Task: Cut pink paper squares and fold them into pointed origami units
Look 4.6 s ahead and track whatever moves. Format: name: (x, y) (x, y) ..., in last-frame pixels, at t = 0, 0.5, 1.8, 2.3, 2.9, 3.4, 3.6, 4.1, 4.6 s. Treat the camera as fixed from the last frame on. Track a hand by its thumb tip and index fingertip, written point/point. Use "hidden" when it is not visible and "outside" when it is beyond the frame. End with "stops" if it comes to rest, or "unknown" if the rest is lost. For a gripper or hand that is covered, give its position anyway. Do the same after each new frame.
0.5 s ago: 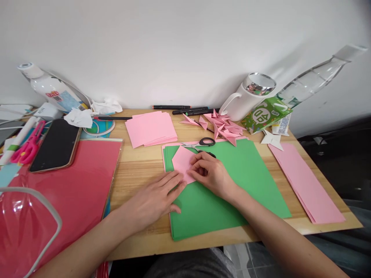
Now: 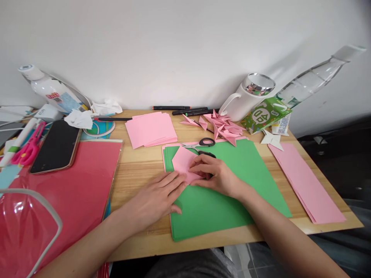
left hand: (182, 214)/(188, 185) (180, 208)/(187, 185) (179, 201)/(185, 185) (178, 200)/(184, 190) (181, 201)/(189, 182) (181, 198)/(190, 180) (180, 192)/(188, 180) (183, 189)/(189, 182) (185, 196)/(191, 182)
right hand: (191, 183)/(187, 176) (193, 182)/(186, 180) (193, 182)/(187, 181) (192, 182)/(187, 181) (193, 182)/(189, 182) stops

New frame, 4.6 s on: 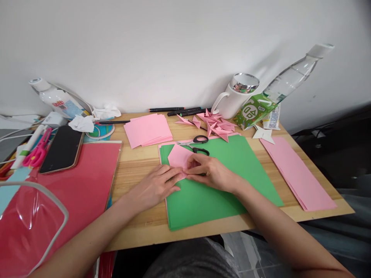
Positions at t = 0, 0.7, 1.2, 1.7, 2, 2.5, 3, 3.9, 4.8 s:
partly folded pink paper square: (181, 161) (181, 161) (185, 163) (184, 162) (184, 163) (185, 171) (183, 173) (180, 170) (179, 171)
left hand: (180, 189)/(186, 176) (181, 192)/(183, 178) (180, 196)/(182, 177) (179, 199)/(181, 182) (175, 196)/(180, 181) (170, 185)/(176, 180) (173, 184)/(176, 178) (178, 186)/(179, 177) (176, 187)/(177, 176)
right hand: (188, 178)/(185, 178) (185, 176)/(186, 175) (199, 172)/(203, 174) (190, 171)/(201, 169) (194, 171)/(201, 170) (200, 180)/(194, 178) (186, 194)/(186, 196) (182, 182)/(186, 179) (184, 176)/(190, 179)

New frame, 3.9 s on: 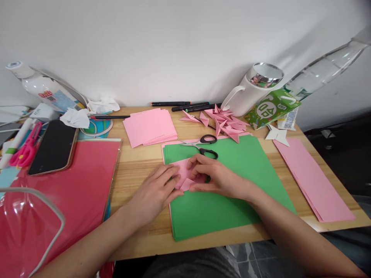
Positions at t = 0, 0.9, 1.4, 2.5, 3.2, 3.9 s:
left hand: (184, 192)/(184, 182) (182, 193)/(182, 180) (182, 191)/(183, 180) (176, 188)/(179, 185) (173, 196)/(176, 192) (172, 198)/(179, 192)
right hand: (189, 188)/(193, 185) (190, 180)/(196, 184) (190, 179)/(196, 183) (188, 186)/(187, 188) stops

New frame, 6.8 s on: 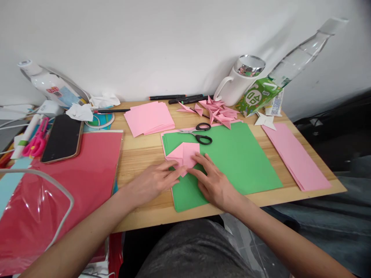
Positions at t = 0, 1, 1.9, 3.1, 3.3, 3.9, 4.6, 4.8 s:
left hand: (179, 181)/(188, 171) (171, 180)/(188, 174) (180, 175)/(185, 175) (180, 172)/(183, 168) (181, 174)/(183, 164) (182, 176)/(190, 167) (184, 172)/(183, 157) (185, 172)/(184, 165)

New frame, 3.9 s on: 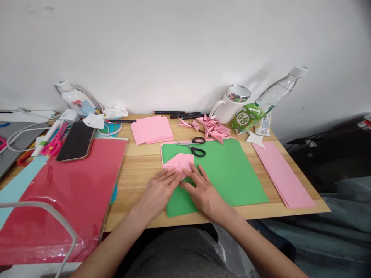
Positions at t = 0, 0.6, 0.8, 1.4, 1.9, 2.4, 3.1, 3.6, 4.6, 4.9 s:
partly folded pink paper square: (180, 164) (180, 165) (181, 165) (187, 184) (180, 182) (181, 183) (181, 180) stops
left hand: (176, 184)/(185, 176) (178, 180)/(179, 166) (180, 181)/(179, 174) (174, 194)/(185, 187) (169, 191)/(178, 181) (178, 200)/(180, 189) (179, 195)/(180, 178) (179, 204)/(183, 194) (177, 207)/(183, 191) (178, 208)/(182, 196)
right hand: (192, 189)/(179, 183) (196, 188)/(179, 181) (198, 183)/(182, 180) (202, 185)/(192, 176) (189, 205)/(183, 188) (190, 201)/(187, 196) (190, 185)/(190, 188) (190, 183)/(190, 185) (189, 183)/(186, 183) (189, 183)/(186, 183)

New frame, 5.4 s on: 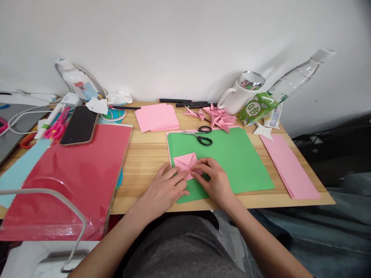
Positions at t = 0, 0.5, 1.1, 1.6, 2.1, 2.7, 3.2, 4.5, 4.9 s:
partly folded pink paper square: (186, 166) (187, 166) (188, 165) (187, 166) (188, 167) (185, 176) stops
left hand: (189, 193)/(186, 185) (189, 191)/(186, 185) (194, 197)/(196, 178) (190, 195)/(192, 181) (184, 192)/(186, 185) (187, 200)/(188, 187) (187, 199)/(186, 186) (193, 205)/(192, 180) (195, 204)/(191, 179)
right hand: (193, 172)/(191, 170) (201, 171)/(190, 170) (203, 171)/(193, 172) (202, 172)/(191, 171) (202, 172)/(192, 172) (196, 176)/(186, 173) (195, 182)/(186, 172) (200, 183)/(189, 167) (201, 185)/(188, 173)

